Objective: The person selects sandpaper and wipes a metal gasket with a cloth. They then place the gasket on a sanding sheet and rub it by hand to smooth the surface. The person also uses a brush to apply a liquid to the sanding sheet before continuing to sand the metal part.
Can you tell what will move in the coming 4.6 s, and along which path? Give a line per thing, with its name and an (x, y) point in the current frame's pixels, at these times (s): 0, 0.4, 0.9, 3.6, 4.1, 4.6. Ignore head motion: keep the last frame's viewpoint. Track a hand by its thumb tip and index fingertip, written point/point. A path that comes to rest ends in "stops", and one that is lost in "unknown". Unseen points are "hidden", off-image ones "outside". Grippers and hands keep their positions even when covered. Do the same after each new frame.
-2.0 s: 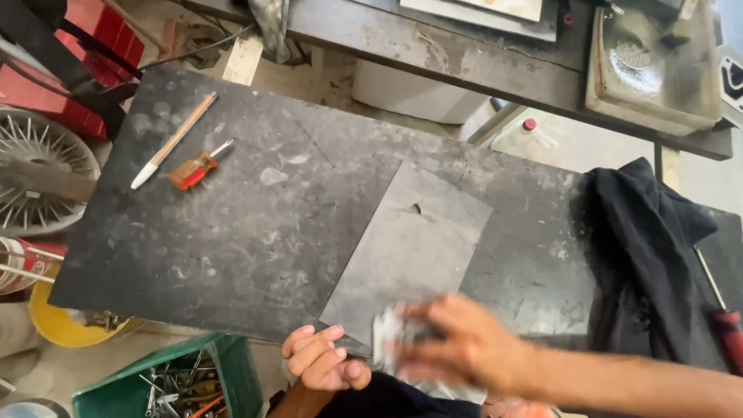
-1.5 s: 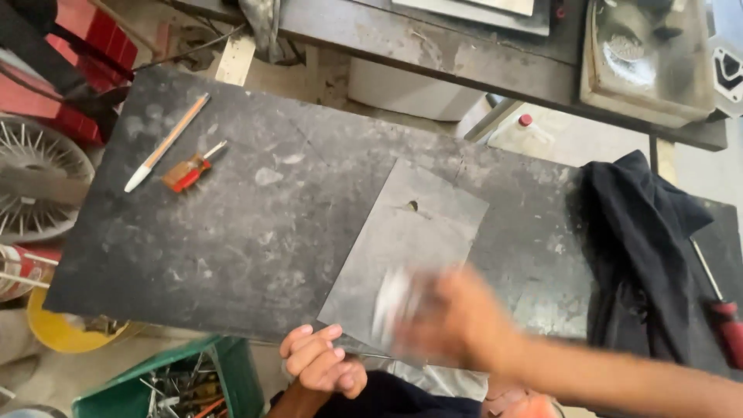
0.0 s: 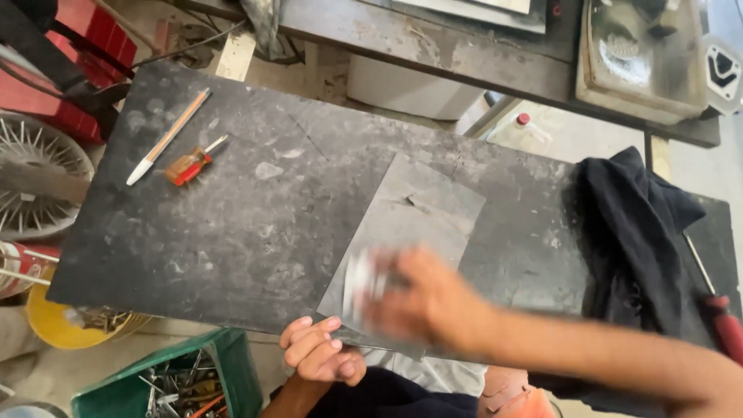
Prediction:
square metal valve plate with holes: (377, 286) (414, 353) (488, 296) hidden hidden hidden
left hand: (341, 366)/(334, 343) (344, 361)/(335, 338) (354, 348)/(342, 328) outside outside outside
right hand: (381, 303)/(378, 283) (416, 380)/(397, 362) (522, 284)/(485, 278) unknown

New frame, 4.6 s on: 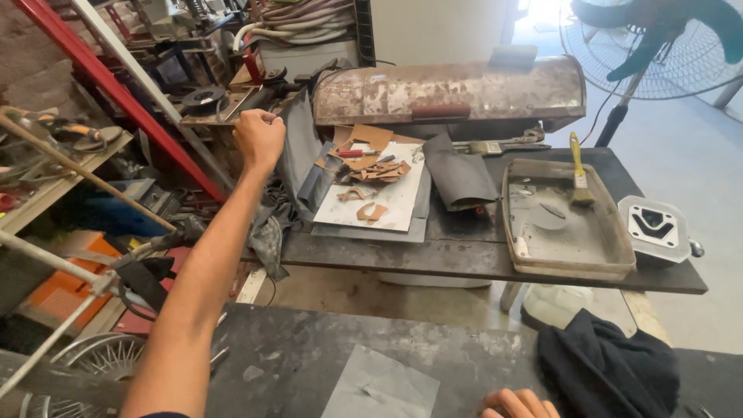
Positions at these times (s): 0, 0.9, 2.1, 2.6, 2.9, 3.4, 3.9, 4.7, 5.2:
dark 360-grit sandpaper sheet with tan back: (298, 145) (282, 156) (259, 142) (314, 278) (348, 309) outside (344, 410) (296, 265) (398, 93)
left hand: (274, 121)/(274, 119) (256, 138)/(254, 137) (165, 131)/(165, 128) (174, 372)/(171, 362) (205, 402)/(190, 393) outside outside (274, 310)/(285, 309) (381, 105)/(363, 141)

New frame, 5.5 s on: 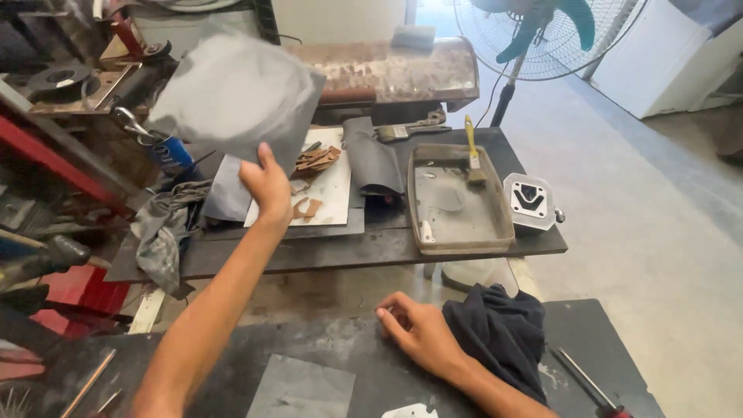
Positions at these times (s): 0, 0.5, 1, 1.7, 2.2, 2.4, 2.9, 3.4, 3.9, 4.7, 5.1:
dark 360-grit sandpaper sheet with tan back: (238, 99) (255, 176) stops
torn curled dark sandpaper: (371, 158) (371, 158) (350, 139) (314, 358) (308, 389) (299, 378) (311, 416) (199, 393) outside outside outside
left hand: (260, 145)/(258, 148) (353, 210)/(337, 231) (314, 151)/(312, 163) outside outside outside outside outside outside outside outside
right hand: (381, 314)/(382, 315) (387, 308)/(390, 306) (392, 320)/(393, 312) (385, 338)/(369, 329) (347, 399)/(339, 383) (361, 406)/(342, 376) (339, 413)/(344, 400) (375, 336)/(363, 331) (369, 352)/(365, 344) outside/(331, 391) outside/(324, 409)

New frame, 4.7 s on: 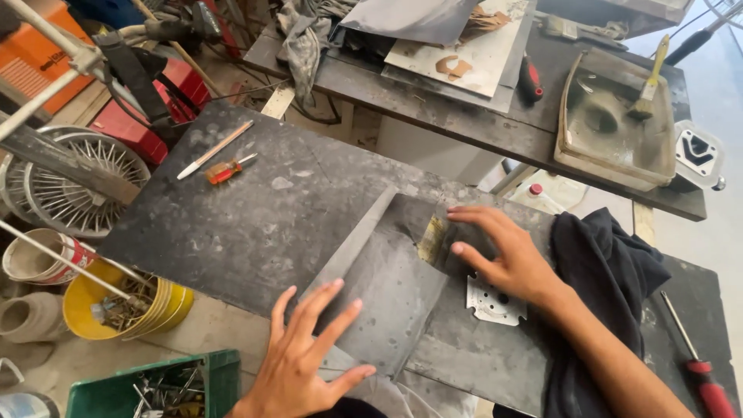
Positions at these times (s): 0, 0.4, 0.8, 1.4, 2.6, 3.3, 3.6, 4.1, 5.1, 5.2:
small light gray sandpaper sheet: (351, 246) (351, 246) (351, 246) (351, 246) (351, 246) (351, 246) (351, 246) (351, 246) (549, 30) (531, 38)
torn curled dark sandpaper: (385, 282) (381, 276) (383, 278) (383, 278) (383, 278) (383, 278) (383, 278) (383, 277) (569, 32) (559, 53)
clear glass plate: (453, 93) (453, 93) (453, 93) (460, 83) (593, 84) (597, 190) (392, 154) (75, 196) (226, 259) (263, 259)
worn gray 1500-grit sandpaper with yellow back: hidden hidden hidden hidden (597, 65) (612, 154) (386, 112) outside (209, 254) (248, 254)
brown paper gasket: hidden hidden hidden hidden (638, 75) (676, 199) (473, 118) (138, 125) (298, 229) (326, 232)
white board with brown gasket scraps: (460, 49) (460, 49) (460, 49) (475, 38) (466, 22) (449, 47) stops
left hand: (371, 367)/(361, 305) (376, 378)/(374, 308) (368, 343)/(374, 295) (481, 97)/(495, 79) (477, 60)/(501, 51) (492, 57)/(524, 114) (288, 88)/(295, 90) outside (156, 290)/(156, 281) (180, 293)/(174, 282)
right hand: (457, 247)/(450, 221) (446, 256)/(435, 234) (516, 156)/(506, 156) (512, 82)/(502, 88) (680, 109)/(671, 108) (726, 284)/(691, 276) (634, 222)/(548, 207) (399, 244)/(395, 171) (560, 36)/(555, 55) (540, 46)/(544, 70)

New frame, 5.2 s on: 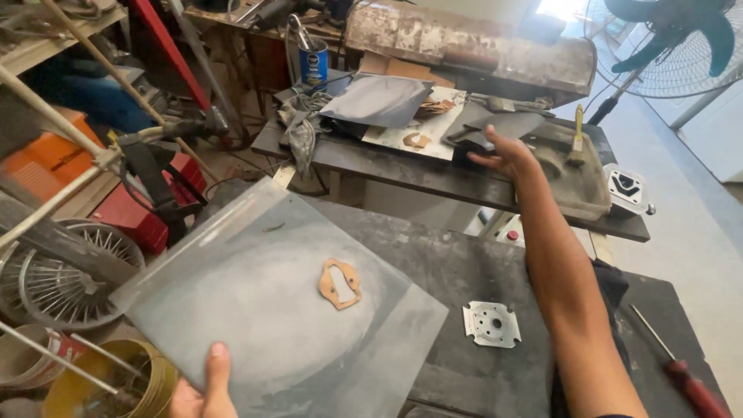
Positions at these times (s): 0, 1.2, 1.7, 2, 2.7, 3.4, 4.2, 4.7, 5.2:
square metal valve plate with holes: (491, 324) (533, 277) (498, 262) (501, 269) stops
small light gray sandpaper sheet: (482, 120) (465, 136) (465, 136) (465, 136) hidden hidden hidden hidden hidden
torn curled dark sandpaper: (505, 128) (495, 143) stops
clear glass plate: (284, 316) (372, 362) (383, 352) (381, 348) (382, 348) (382, 348) (385, 339) stops
worn gray 1500-grit sandpaper with yellow back: (273, 311) (361, 354) (379, 353) (379, 345) (432, 218) (432, 207) (434, 196) (431, 192) (429, 187)
brown paper gasket: (340, 284) (400, 310) (416, 310) (417, 311) hidden hidden hidden (445, 259) (445, 259)
left hand: (216, 351)/(205, 344) (335, 415)/(319, 401) outside outside outside/(413, 416) outside outside outside outside
right hand: (490, 124)/(497, 140) (537, 313)/(535, 262) (507, 286)/(495, 246) outside/(428, 377) (489, 172)/(478, 163) (492, 155)/(483, 154) (498, 130)/(503, 140) unknown

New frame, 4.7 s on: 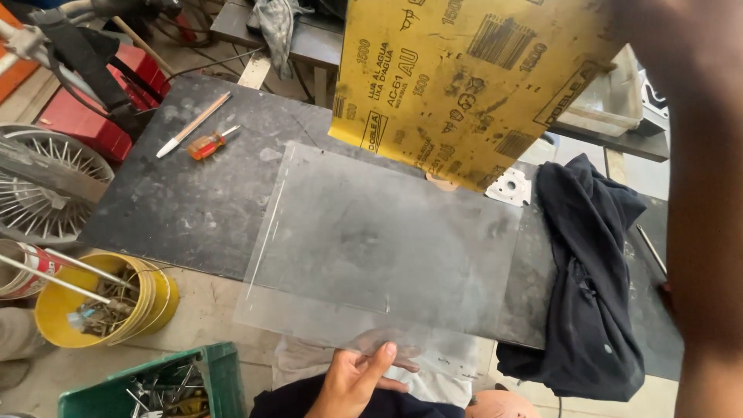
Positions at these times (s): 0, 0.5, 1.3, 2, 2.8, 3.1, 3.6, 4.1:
clear glass plate: (381, 258) (380, 259) (373, 269) (376, 252) (378, 280) (378, 285) (383, 263) (389, 242)
worn gray 1500-grit sandpaper with yellow back: (444, 86) (442, 80) (438, 94) (385, 241) (381, 266) (380, 271) (390, 260) (395, 241)
left hand: (396, 346)/(414, 357) (397, 346)/(412, 364) (398, 348)/(409, 348) (398, 345)/(403, 360) (312, 342)/(333, 338) (324, 341)/(333, 341) (323, 333)/(338, 332) (331, 312)/(344, 310)

